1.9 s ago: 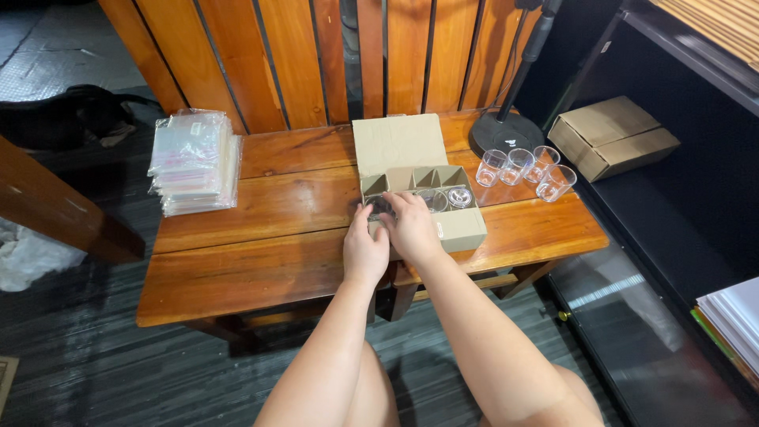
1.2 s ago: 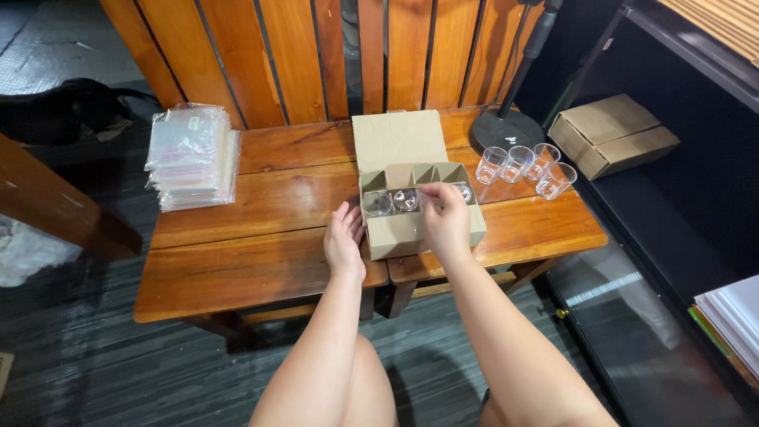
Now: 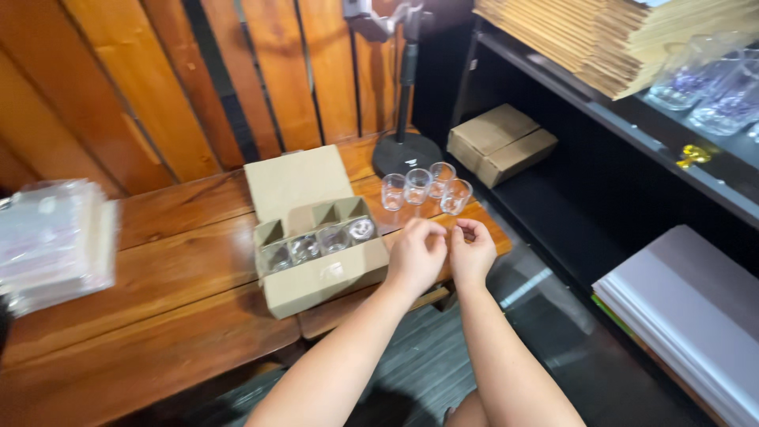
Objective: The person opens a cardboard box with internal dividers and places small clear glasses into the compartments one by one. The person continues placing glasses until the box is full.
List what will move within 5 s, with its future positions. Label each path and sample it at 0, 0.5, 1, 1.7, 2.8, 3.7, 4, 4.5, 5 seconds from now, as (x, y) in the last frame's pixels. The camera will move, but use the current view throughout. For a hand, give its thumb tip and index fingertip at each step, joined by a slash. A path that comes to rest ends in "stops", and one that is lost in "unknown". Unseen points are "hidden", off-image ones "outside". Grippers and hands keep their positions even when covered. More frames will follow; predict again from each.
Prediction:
small clear shot glass: (455, 197) (456, 199) (454, 201) (394, 193) (347, 210) stops
left hand: (440, 239)/(442, 234) (456, 213)/(437, 194) (451, 212)/(444, 193) (374, 219)/(379, 187) (342, 229)/(334, 205) stops
right hand: (457, 229)/(458, 222) (452, 212)/(474, 197) (447, 212)/(467, 194) (389, 209)/(414, 174) (342, 221)/(359, 199) (345, 216)/(358, 197) (353, 214)/(359, 198) stops

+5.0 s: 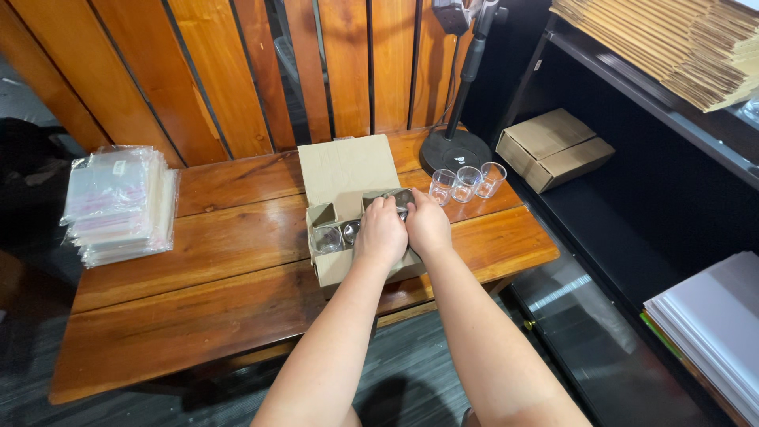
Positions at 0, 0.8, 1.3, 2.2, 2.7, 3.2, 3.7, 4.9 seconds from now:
small clear shot glass: (441, 186) (449, 181) (448, 179) (398, 190) (372, 203) (373, 210) (364, 210) (372, 212)
left hand: (394, 217)/(391, 199) (454, 195)/(446, 171) (452, 189)/(448, 165) (375, 225)/(371, 218) (372, 232)/(363, 223) (372, 236)/(363, 224) (366, 232)/(356, 217) (367, 228)/(367, 210)
right hand: (411, 204)/(413, 189) (453, 201)/(460, 188) (460, 197)/(457, 192) (387, 193)/(401, 171) (368, 214)/(364, 191) (368, 210)/(362, 201) (359, 204)/(354, 201) (379, 217)/(368, 209)

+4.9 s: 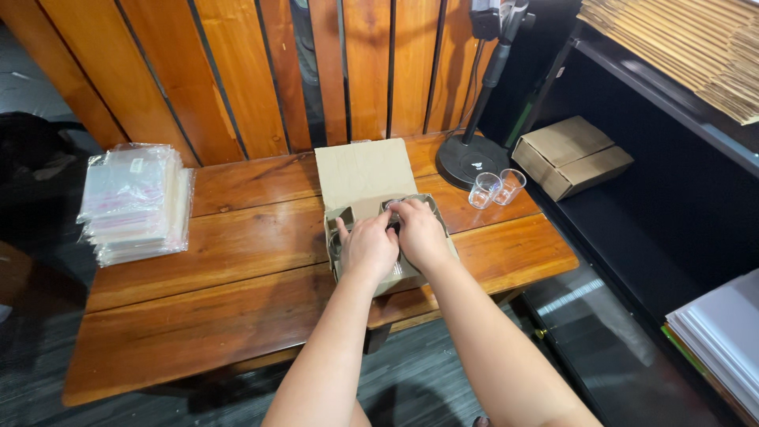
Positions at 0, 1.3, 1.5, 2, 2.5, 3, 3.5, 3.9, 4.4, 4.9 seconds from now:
small clear shot glass: (484, 190) (484, 190) (484, 190) (485, 190) (486, 191) (438, 171) (367, 191) (363, 207) (371, 214) hidden
left hand: (391, 230)/(391, 212) (396, 222)/(385, 204) (432, 202)/(424, 188) (482, 198)/(472, 171) (494, 198)/(490, 179) (423, 188)/(434, 153) (356, 205)/(358, 179) (356, 207)/(364, 196) (360, 207)/(366, 203) (408, 206)/(411, 197)
right hand: (401, 219)/(390, 210) (429, 220)/(426, 201) (486, 203)/(490, 192) (495, 200)/(512, 190) (491, 200)/(507, 187) (443, 187)/(465, 161) (366, 206)/(376, 176) (365, 222)/(365, 198) (398, 208)/(377, 183) (429, 223)/(411, 201)

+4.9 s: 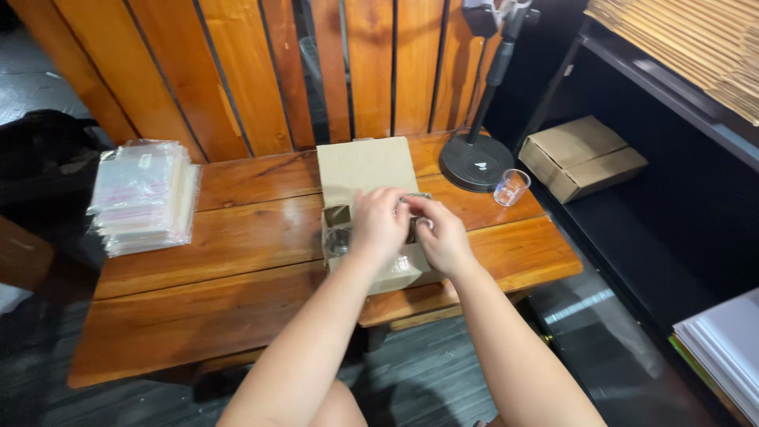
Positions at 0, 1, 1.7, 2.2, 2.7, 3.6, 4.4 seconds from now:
small clear shot glass: (511, 187) (511, 187) (518, 185) (407, 194) (352, 206) (337, 217) (331, 225)
left hand: (403, 205)/(407, 195) (512, 199)/(504, 185) (535, 197)/(510, 172) (409, 205)/(394, 192) (318, 224)/(321, 217) stops
right hand: (423, 222)/(406, 199) (522, 198)/(539, 190) (521, 195)/(541, 175) (412, 210)/(427, 176) (350, 221)/(350, 192) (339, 208)/(322, 210) (327, 222)/(317, 227)

